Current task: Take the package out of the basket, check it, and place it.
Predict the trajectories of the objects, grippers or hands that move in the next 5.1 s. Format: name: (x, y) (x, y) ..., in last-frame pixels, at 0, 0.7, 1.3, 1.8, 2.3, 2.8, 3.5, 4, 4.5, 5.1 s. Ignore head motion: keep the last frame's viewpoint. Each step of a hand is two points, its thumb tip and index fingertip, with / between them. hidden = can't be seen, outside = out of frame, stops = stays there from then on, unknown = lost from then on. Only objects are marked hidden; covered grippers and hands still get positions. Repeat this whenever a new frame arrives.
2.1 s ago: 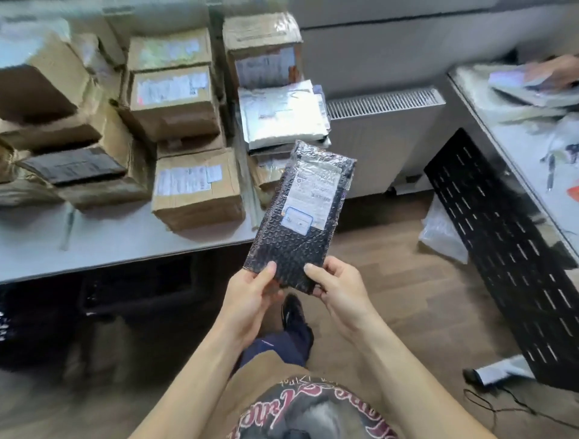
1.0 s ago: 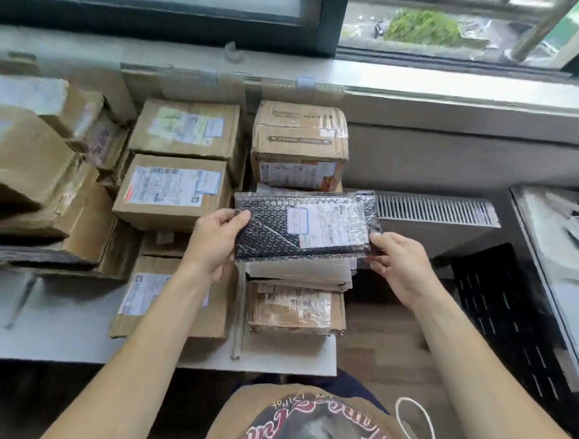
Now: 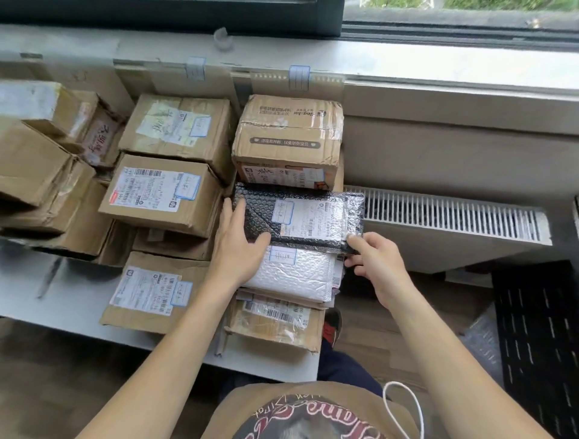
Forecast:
black bubble mailer: (299, 218) (295, 190) (295, 190) hidden hidden hidden hidden hidden hidden hidden
small white envelope with yellowish tape: hidden hidden hidden hidden outside outside outside outside outside (8, 288)
left hand: (266, 230)/(241, 195) (177, 347)/(165, 316) outside outside outside outside outside outside outside outside
right hand: (348, 236)/(349, 246) (302, 331)/(306, 332) outside outside outside outside outside outside outside outside/(12, 283)

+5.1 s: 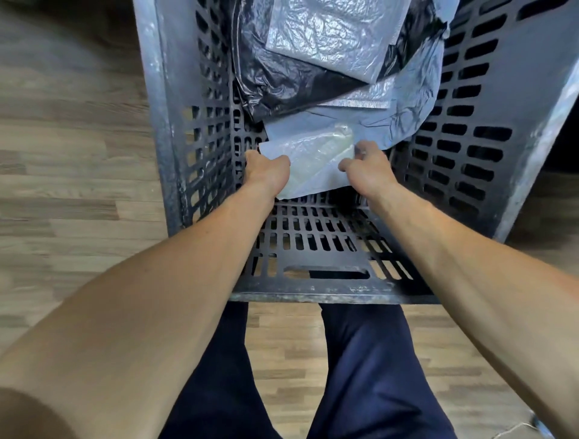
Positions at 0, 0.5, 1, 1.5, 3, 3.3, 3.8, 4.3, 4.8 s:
small white envelope with yellowish tape: (309, 161) (325, 180) hidden hidden hidden hidden hidden hidden hidden
left hand: (281, 161)/(259, 157) (258, 187)/(262, 186) unknown
right hand: (344, 165)/(351, 151) (405, 189)/(414, 197) unknown

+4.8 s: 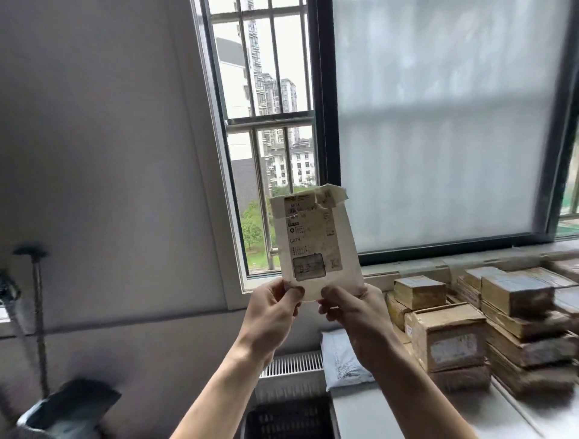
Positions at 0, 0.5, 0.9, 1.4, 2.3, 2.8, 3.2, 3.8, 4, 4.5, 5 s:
small white envelope with yellowish tape: (315, 243) (339, 281) (419, 285) (482, 274) (455, 270) (433, 279) (420, 278) stops
cardboard box marked 18: (447, 337) (447, 337) (447, 337) (447, 337) (447, 337) (447, 337) (447, 337) (447, 337) (447, 337) (466, 363) (475, 416)
left hand: (302, 286)/(307, 294) (321, 343)/(324, 356) (411, 348)/(420, 361) (490, 323)/(514, 331) (460, 293)/(460, 298) (414, 280)/(421, 278) (407, 275)/(402, 275) (424, 285)/(398, 276) (446, 324)/(408, 307) (439, 335)/(431, 340) (445, 395)/(436, 404)
right hand: (323, 290)/(319, 294) (347, 352)/(345, 356) (436, 358)/(434, 355) (527, 328)/(521, 324) (480, 287)/(490, 290) (459, 270)/(461, 266) (447, 271)/(447, 267) (456, 285)/(456, 275) (486, 320)/(471, 298) (490, 338)/(485, 331) (500, 394)/(495, 388)

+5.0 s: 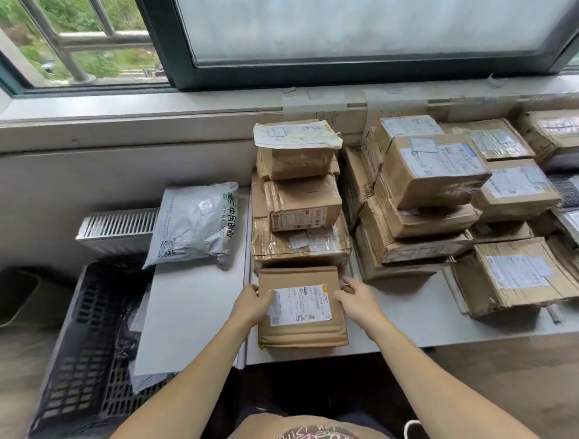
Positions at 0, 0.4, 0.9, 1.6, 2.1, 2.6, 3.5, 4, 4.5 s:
small white envelope with yellowish tape: (297, 136) (297, 136) (308, 129) (315, 181) (306, 254) (308, 258) (300, 259) stops
left hand: (273, 289)/(264, 293) (247, 179)/(237, 175) (265, 142)/(267, 135) (279, 198)/(281, 211) (275, 280)/(276, 277) (249, 312)/(252, 300) outside outside (70, 323)/(76, 326)
right hand: (335, 293)/(341, 278) (342, 202)/(347, 181) (339, 154)/(331, 148) (352, 182)/(361, 165) (329, 274)/(335, 245) (302, 290)/(303, 261) outside (6, 423)/(31, 403) (85, 350)/(99, 345)

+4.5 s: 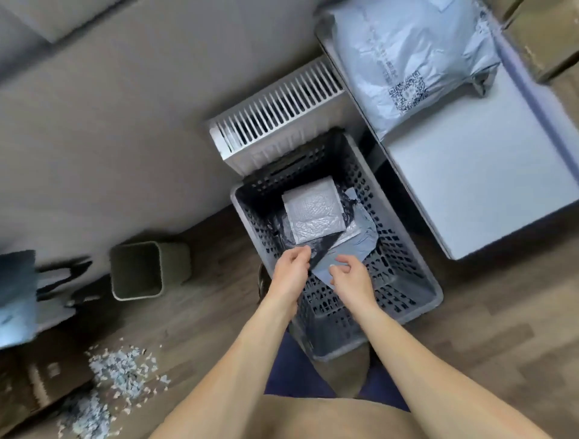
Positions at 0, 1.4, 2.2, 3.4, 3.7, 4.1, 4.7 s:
square white padded mailer: (314, 209) (298, 217) hidden hidden hidden hidden outside
left hand: (309, 246)/(308, 248) (300, 224)/(299, 226) unknown
right hand: (331, 267)/(333, 259) (310, 247)/(319, 230) unknown

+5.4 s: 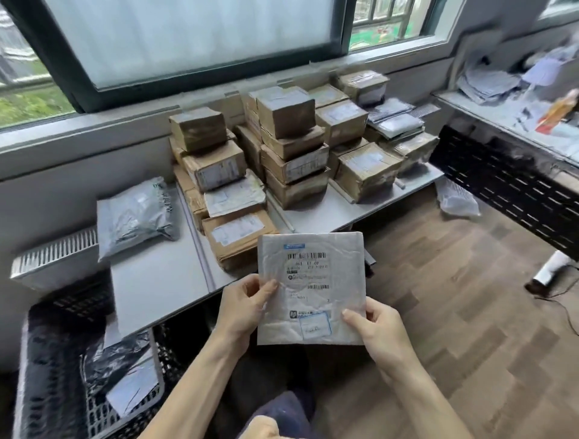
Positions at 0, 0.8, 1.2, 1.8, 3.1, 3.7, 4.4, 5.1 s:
square white padded mailer: (311, 288) (318, 208) (323, 235) (315, 231) (323, 217) (323, 217) hidden hidden
left hand: (277, 282)/(278, 291) (295, 189)/(296, 190) (312, 218)/(308, 223) (319, 218)/(309, 220) (214, 304)/(215, 298) outside outside (84, 318)/(83, 320)
right hand: (343, 312)/(336, 305) (343, 195)/(340, 194) (356, 217)/(350, 219) (349, 222)/(348, 223) (228, 270)/(224, 263) (128, 401)/(120, 395) (53, 364)/(51, 356) (99, 347)/(110, 347)

